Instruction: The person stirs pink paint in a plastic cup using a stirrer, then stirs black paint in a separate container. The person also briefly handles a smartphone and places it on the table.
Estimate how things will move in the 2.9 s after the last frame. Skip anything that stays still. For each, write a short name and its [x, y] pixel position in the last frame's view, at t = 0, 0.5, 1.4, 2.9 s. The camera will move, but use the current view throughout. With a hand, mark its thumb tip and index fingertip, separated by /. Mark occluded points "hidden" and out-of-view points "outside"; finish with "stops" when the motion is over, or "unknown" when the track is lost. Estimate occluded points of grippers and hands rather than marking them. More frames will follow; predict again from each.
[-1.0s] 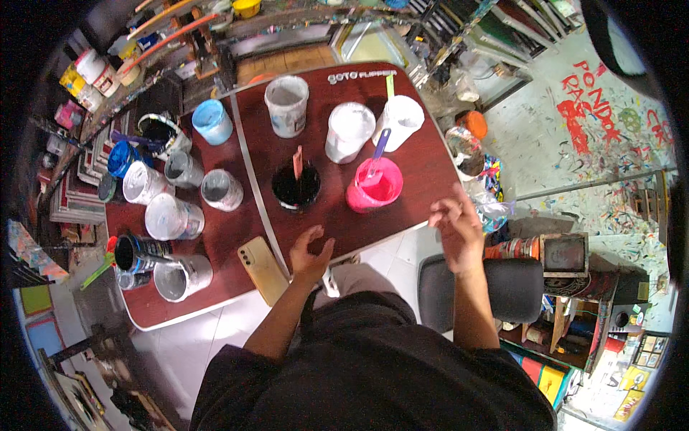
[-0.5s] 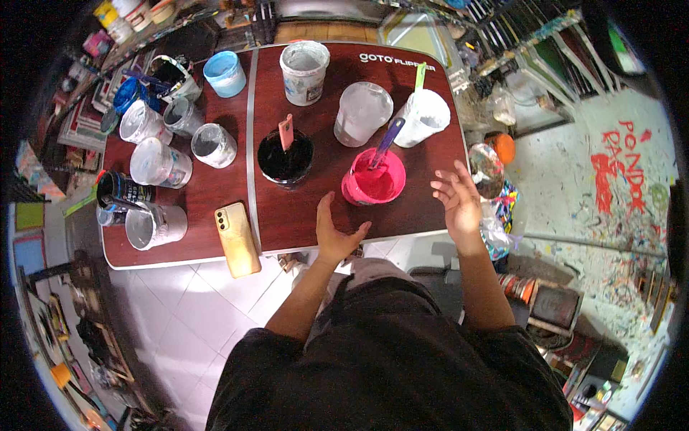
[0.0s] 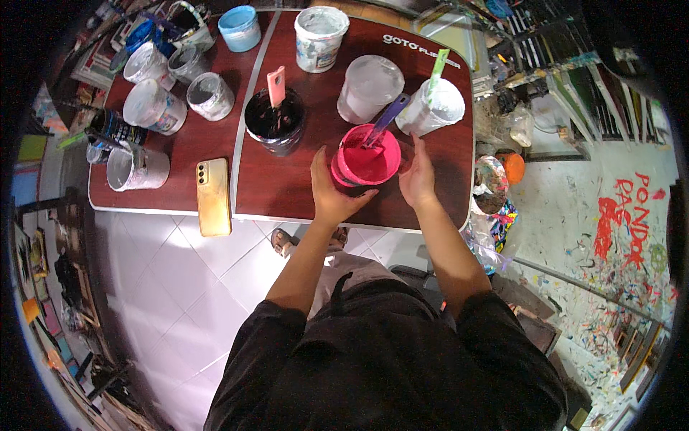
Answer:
pink paint cup: [366, 159] [352, 162] stops
left hand: [371, 190]/[323, 149] [344, 223]/[277, 191] [173, 361]/[161, 387] [78, 388]/[78, 387]
right hand: [424, 141]/[411, 130] [431, 158]/[425, 143] [179, 253]/[159, 220] [91, 319]/[86, 302]

